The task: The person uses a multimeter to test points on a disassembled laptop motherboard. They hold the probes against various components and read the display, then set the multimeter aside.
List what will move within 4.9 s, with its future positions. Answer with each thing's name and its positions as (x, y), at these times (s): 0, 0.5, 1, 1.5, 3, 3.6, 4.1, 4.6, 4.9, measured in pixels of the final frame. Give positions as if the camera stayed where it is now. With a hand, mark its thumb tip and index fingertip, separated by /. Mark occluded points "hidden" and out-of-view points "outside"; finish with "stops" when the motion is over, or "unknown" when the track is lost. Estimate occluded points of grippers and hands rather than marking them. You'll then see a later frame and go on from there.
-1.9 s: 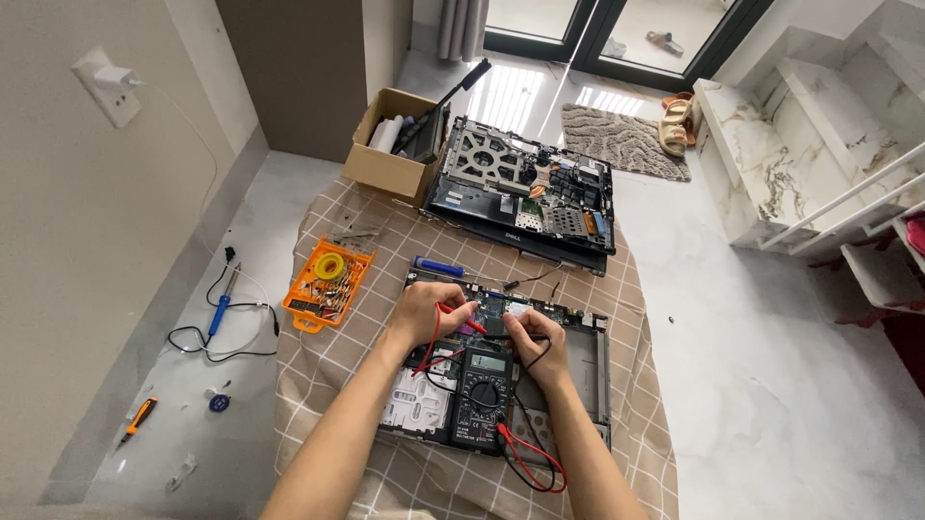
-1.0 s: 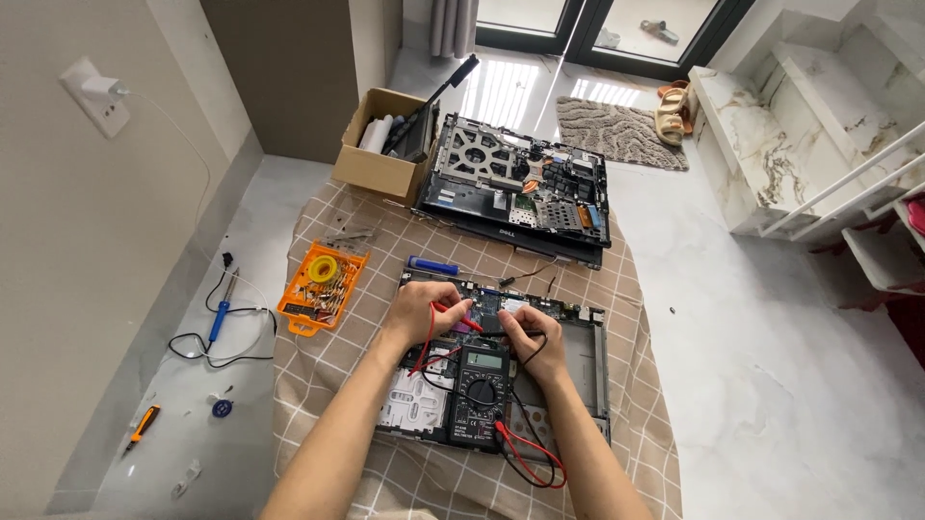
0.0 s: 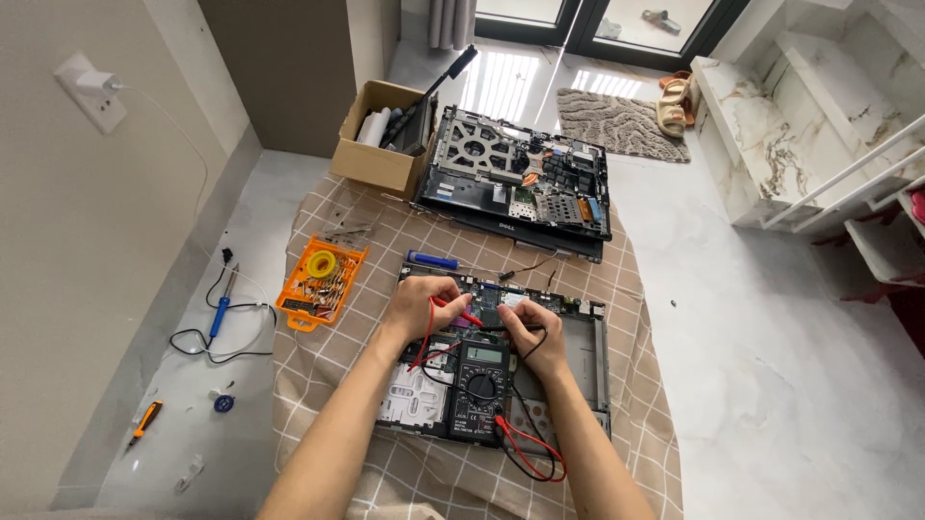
black test probe: (512, 328) (512, 327) (511, 327) (512, 328) (513, 327) (515, 329) (514, 328) (516, 327) (538, 325)
right hand: (499, 304)/(505, 323) (497, 307)/(503, 324) (498, 306)/(504, 325) (498, 307)/(504, 325) (496, 306)/(503, 324) (500, 309)/(506, 328) (508, 299)/(503, 326) (532, 295)/(499, 321) (505, 317)/(518, 323)

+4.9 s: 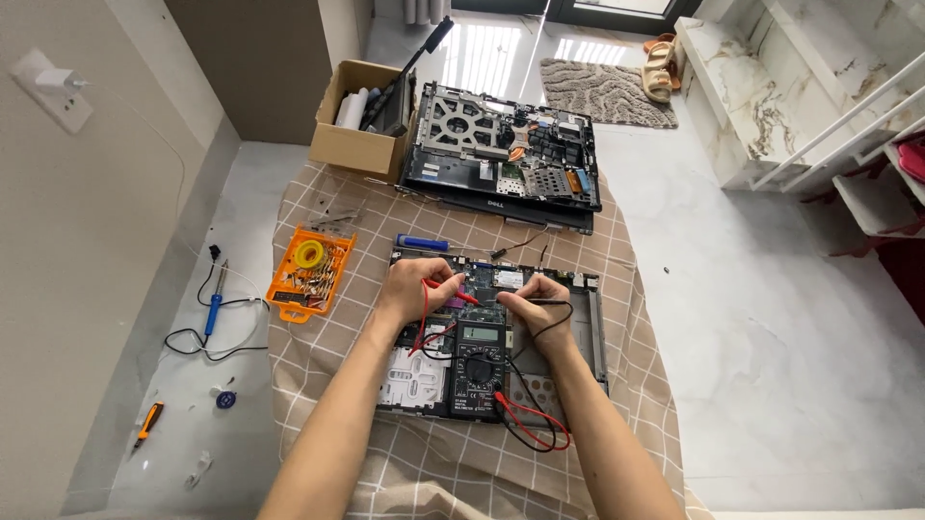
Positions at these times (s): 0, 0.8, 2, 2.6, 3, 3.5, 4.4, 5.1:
red test probe: (452, 292) (432, 266) (438, 281) stops
black test probe: (532, 300) (504, 288) (494, 298) (498, 293) (499, 295) (508, 297) stops
left hand: (464, 282)/(454, 287) (438, 244)/(444, 265) (453, 281)/(451, 276) stops
right hand: (498, 294)/(512, 299) (478, 286)/(483, 281) (475, 294)/(483, 294) (479, 284)/(489, 298) (478, 285)/(491, 300) (488, 282)/(506, 306) (497, 283)/(512, 308) (496, 285)/(512, 308)

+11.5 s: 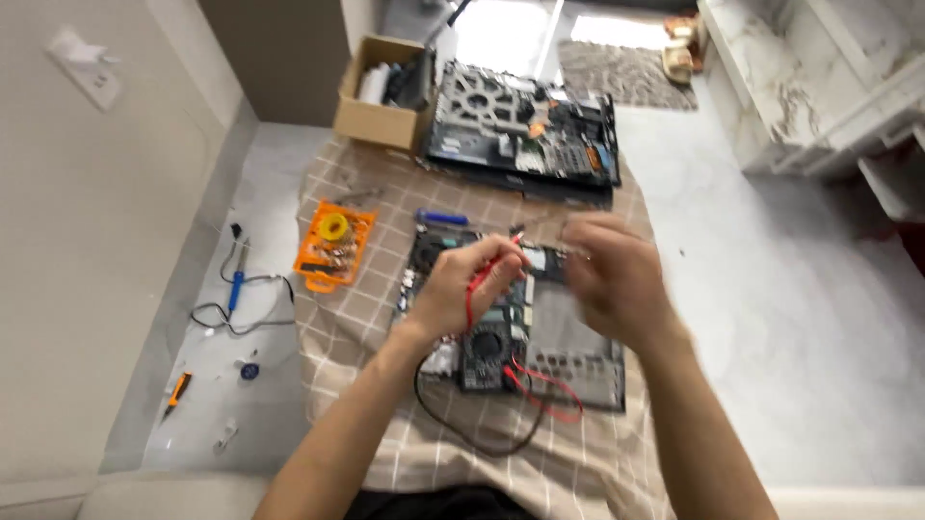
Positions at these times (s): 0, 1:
black digital multimeter: (487, 347) (501, 307)
red test probe: (491, 264) (414, 294)
left hand: (521, 253)/(525, 265) (427, 300)/(444, 265)
right hand: (587, 248)/(573, 237) (475, 352)/(527, 267)

